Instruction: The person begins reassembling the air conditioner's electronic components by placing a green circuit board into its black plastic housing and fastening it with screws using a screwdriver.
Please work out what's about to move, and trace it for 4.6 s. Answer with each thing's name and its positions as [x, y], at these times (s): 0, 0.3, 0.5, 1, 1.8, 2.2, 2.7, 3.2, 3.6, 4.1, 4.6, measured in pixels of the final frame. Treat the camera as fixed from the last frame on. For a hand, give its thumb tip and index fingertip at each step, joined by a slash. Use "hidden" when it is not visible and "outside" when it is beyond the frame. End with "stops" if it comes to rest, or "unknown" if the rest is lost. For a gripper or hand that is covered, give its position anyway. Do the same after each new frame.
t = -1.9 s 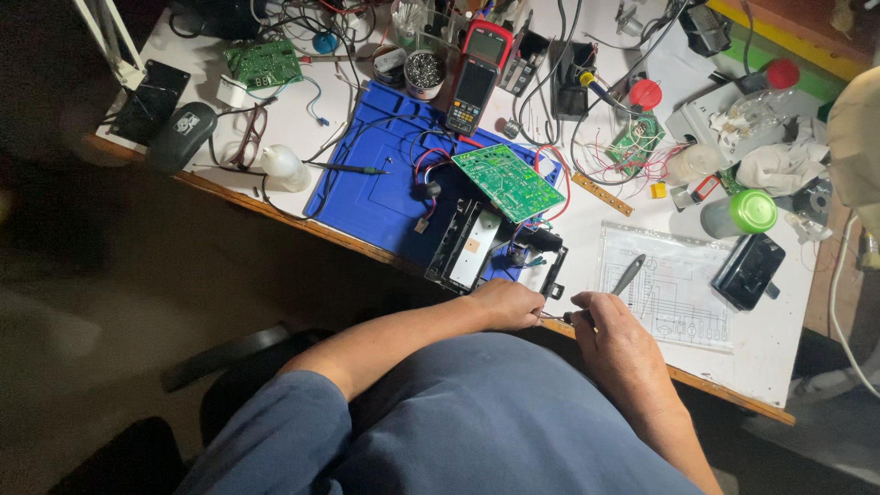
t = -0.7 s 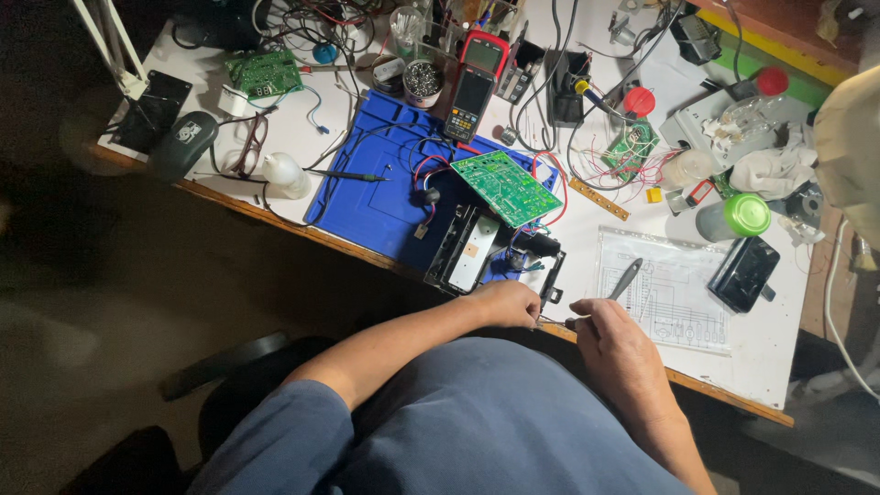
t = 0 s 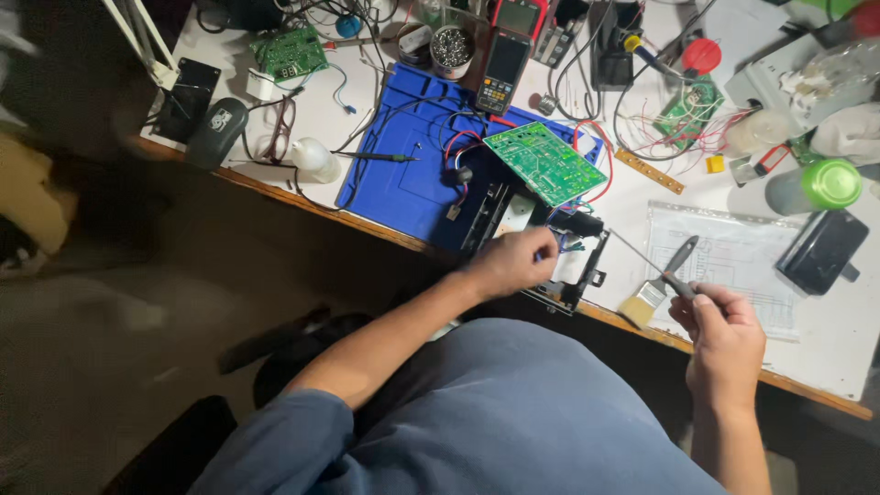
green circuit board with wires: [545, 162] [545, 162] [545, 162] [545, 162] [570, 184] [551, 249] [554, 236] [526, 152] [510, 142] [560, 153] [566, 151]
black plastic housing: [539, 250] [539, 250] [539, 250] [539, 250] [539, 250] [539, 250] [539, 250] [539, 250] [539, 250] [539, 250] [522, 214]
red and black screwdriver: [668, 278] [652, 273] [642, 260] [627, 263] stops
finned aluminium heat sink: [513, 220] [513, 220] [513, 220] [513, 220] [513, 220] [513, 220] [513, 220] [513, 220] [513, 220] [513, 220] [513, 201]
small metal screw: [474, 208] [434, 174] [409, 152] stops
left hand: [545, 268]/[547, 266] [414, 162]/[412, 169] [403, 148]/[402, 149] [482, 129]/[475, 143] [499, 181]/[506, 172] [476, 254]/[480, 253] [474, 234]/[475, 227] [459, 159]/[456, 159] [435, 146]/[434, 141] [518, 126]/[516, 126] [485, 181]/[487, 160]
right hand: [702, 304]/[701, 296] [664, 300]/[674, 296] [638, 285]/[641, 280] [639, 257]/[636, 251] [602, 250]/[603, 243] [591, 305]/[592, 290] [603, 295]/[611, 279] [582, 179]/[585, 177] [572, 172]/[571, 161] [607, 184]/[617, 182] [542, 206]/[570, 222]

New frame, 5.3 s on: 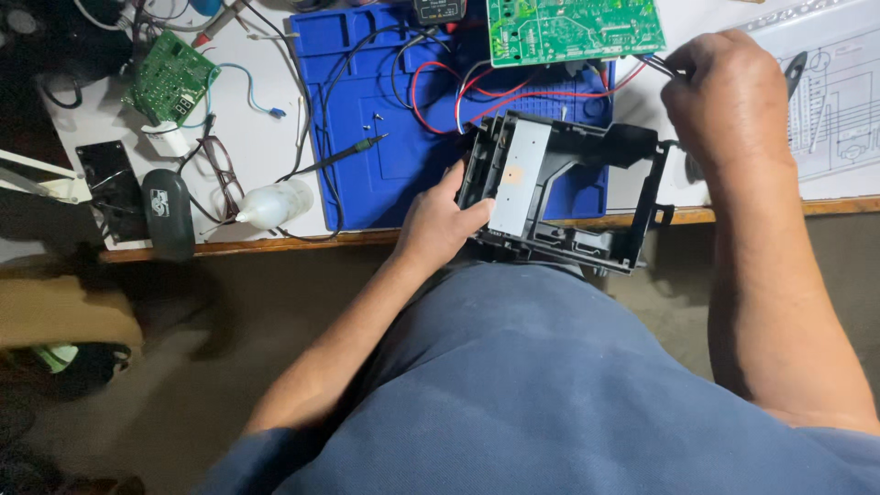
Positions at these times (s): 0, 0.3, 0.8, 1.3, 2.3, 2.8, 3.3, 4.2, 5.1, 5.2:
black plastic housing: [567, 193] [553, 208] [676, 265] outside outside [725, 339] [666, 331] [655, 320] [671, 333] [672, 336]
paintbrush with dark handle: [795, 74] [795, 74] [795, 74] [795, 74] [795, 74] [795, 74] [787, 158] [773, 297] [726, 343] [714, 333]
finned aluminium heat sink: [518, 177] [513, 192] [612, 232] outside outside [730, 310] [663, 313] [647, 304] [662, 315] [662, 320]
left hand: [488, 209]/[482, 163] [482, 230]/[459, 170] [543, 257]/[532, 179] [737, 366]/[763, 277] [814, 371]/[764, 356] [672, 270]/[702, 215] [605, 293]/[636, 244] [599, 296]/[619, 254] [611, 299]/[631, 259] [613, 301]/[633, 259]
right hand: [682, 97]/[668, 76] [655, 105]/[665, 113] [839, 236]/[735, 202] outside outside [770, 305]/[781, 281] unknown

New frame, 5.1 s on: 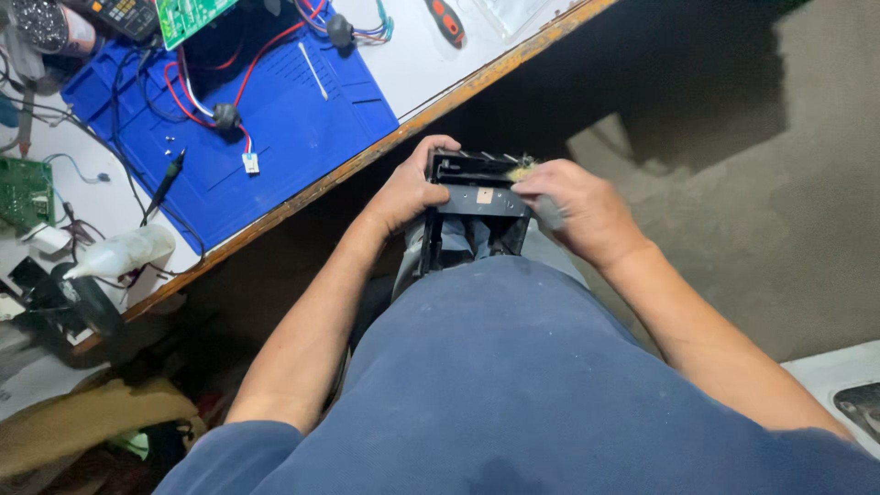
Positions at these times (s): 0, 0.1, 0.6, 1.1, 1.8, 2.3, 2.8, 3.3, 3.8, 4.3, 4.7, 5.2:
black plastic housing: [477, 213] [476, 215] [473, 212] [467, 213] [475, 209] [480, 217] [474, 203] [476, 212] [543, 173] [656, 180] [653, 242] [648, 260]
paintbrush with dark handle: [539, 197] [541, 192] [579, 148] [555, 150] [530, 179] [484, 167] [512, 161] [483, 166] [637, 180] [674, 260] [697, 277] [726, 243]
finned aluminium heat sink: [481, 199] [481, 203] [477, 203] [474, 203] [479, 196] [483, 200] [480, 191] [481, 197] [556, 153] [630, 199] [632, 207] [633, 215]
left hand: [449, 207]/[456, 158] [450, 208]/[456, 158] [444, 214]/[452, 164] [441, 215]/[448, 164] [459, 194]/[458, 148] [466, 200]/[463, 151] [461, 199]/[457, 150] [458, 199]/[457, 151] [533, 133]/[527, 96] [588, 178]/[586, 197] [587, 192]/[576, 212] [601, 172]/[589, 177]
right hand: [537, 205]/[523, 198] [550, 205]/[527, 201] [555, 169]/[553, 153] [542, 177]/[536, 165] [510, 195]/[503, 180] [484, 179]/[477, 168] [507, 187]/[505, 176] [492, 179]/[488, 167] [627, 174]/[617, 160] [668, 238]/[668, 215] [669, 263]/[679, 246] [688, 271]/[691, 254]

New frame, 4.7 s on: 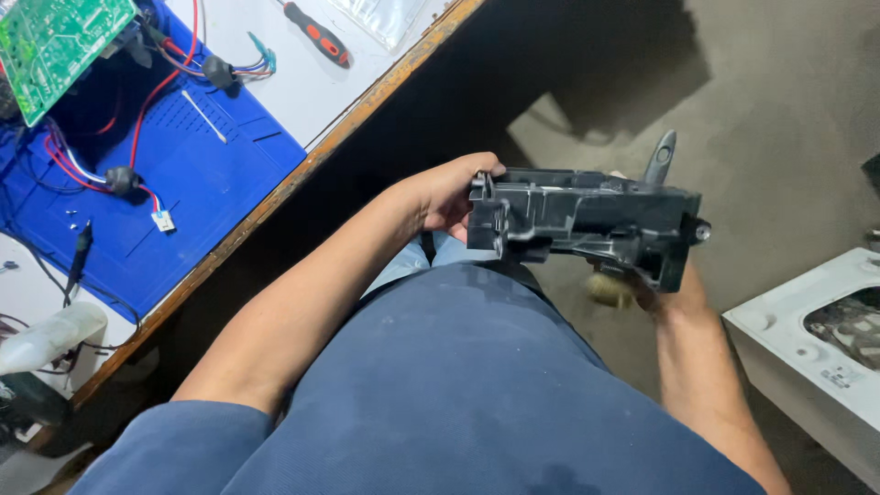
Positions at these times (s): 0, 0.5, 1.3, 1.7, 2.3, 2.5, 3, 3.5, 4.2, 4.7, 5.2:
black plastic housing: [583, 223] [580, 242] [578, 244] [563, 237] [562, 236] [566, 238] [558, 233] [462, 180] [452, 172] [571, 171] [590, 176]
paintbrush with dark handle: [634, 247] [653, 210] [659, 188] [647, 182] [611, 128] [615, 130] [632, 138] [612, 187] [608, 190] [590, 256] [575, 211]
finned aluminium heat sink: [555, 192] [558, 200] [559, 195] [559, 184] [552, 181] [551, 181] [546, 176] [489, 223] [485, 210] [526, 112] [535, 111]
left hand: [506, 188]/[501, 208] [508, 168]/[505, 172] [525, 191]/[540, 155] [547, 220]/[518, 186] [536, 214]/[506, 182] [531, 215]/[503, 182] [535, 207]/[507, 182] [517, 181]/[532, 194] [503, 165]/[528, 187] [549, 136]/[506, 118] [546, 150]/[496, 135]
right hand: [605, 239]/[613, 219] [625, 243]/[626, 226] [630, 207]/[625, 175] [619, 206]/[610, 173] [597, 181]/[588, 152] [597, 173]/[588, 151] [607, 152]/[595, 142] [566, 183]/[583, 159] [567, 187]/[600, 172] [572, 191]/[586, 203] [545, 173]/[564, 149]

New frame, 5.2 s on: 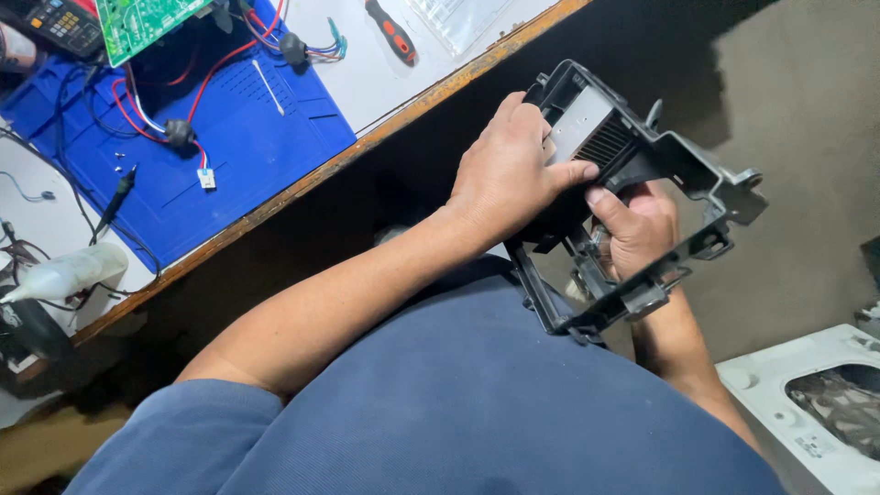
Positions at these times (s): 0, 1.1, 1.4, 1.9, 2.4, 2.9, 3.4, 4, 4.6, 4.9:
black plastic housing: [626, 203] [642, 228] [632, 227] [586, 209] [382, 144] [247, 144] [285, 141] [277, 143] [260, 145] [282, 161]
paintbrush with dark handle: [605, 234] [592, 272] [571, 271] [536, 271] [414, 91] [242, 60] [156, 59] stops
finned aluminium heat sink: [584, 135] [599, 203] [596, 204] [546, 192] [341, 157] [228, 154] [263, 139] [253, 150] [228, 162] [229, 160]
left hand: [592, 172]/[546, 150] [549, 163]/[559, 112] [543, 168]/[551, 121] [489, 190]/[505, 118] [251, 189]/[272, 134] [202, 185]/[192, 138] [252, 178]/[226, 138] [219, 171]/[228, 141] [203, 188]/[224, 154] [192, 188]/[237, 158]
right hand: [582, 194]/[602, 175] [602, 232]/[588, 191] [595, 234]/[577, 207] [548, 212]/[532, 185] [461, 93]/[471, 69] [370, 75]/[368, 35] [268, 189]/[306, 184] [266, 205]/[299, 175] [295, 127]/[289, 116] [348, 62]/[310, 93]

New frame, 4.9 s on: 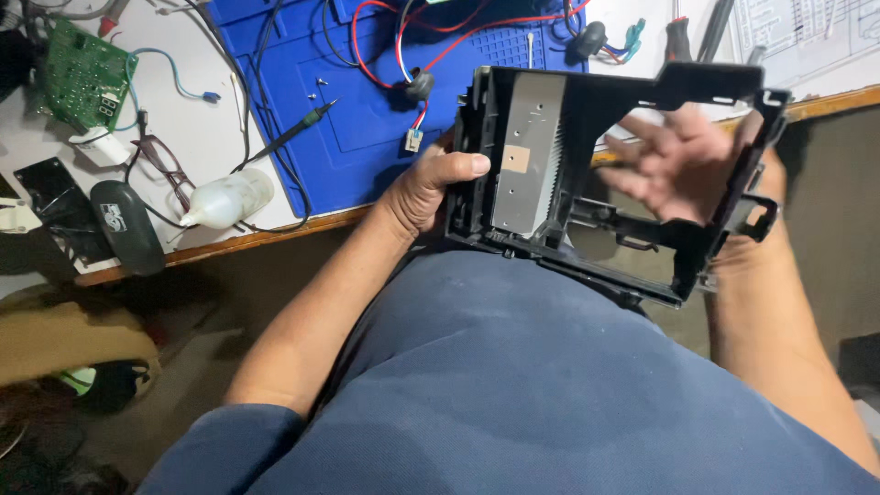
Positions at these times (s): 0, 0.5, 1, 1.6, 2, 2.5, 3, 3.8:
black plastic housing: [605, 182] [620, 181] [570, 166] [550, 166] [548, 169] [540, 169] [548, 168] [542, 116]
finned aluminium heat sink: [529, 155] [539, 152] [530, 158] [512, 156] [507, 156] [507, 152] [506, 148] [394, 177]
left hand: [487, 176]/[519, 149] [513, 160]/[493, 100] [538, 174]/[509, 166] [530, 177]/[504, 164] [524, 176]/[501, 161] [521, 123]/[498, 138] [528, 175]/[508, 169] [388, 215]/[398, 167]
right hand: [780, 120]/[671, 120] [562, 185]/[565, 156] [555, 178]/[574, 163] [545, 172]/[566, 168] [544, 171]/[565, 169] [546, 177]/[575, 184] [549, 171]/[573, 178] [561, 139]/[580, 138]

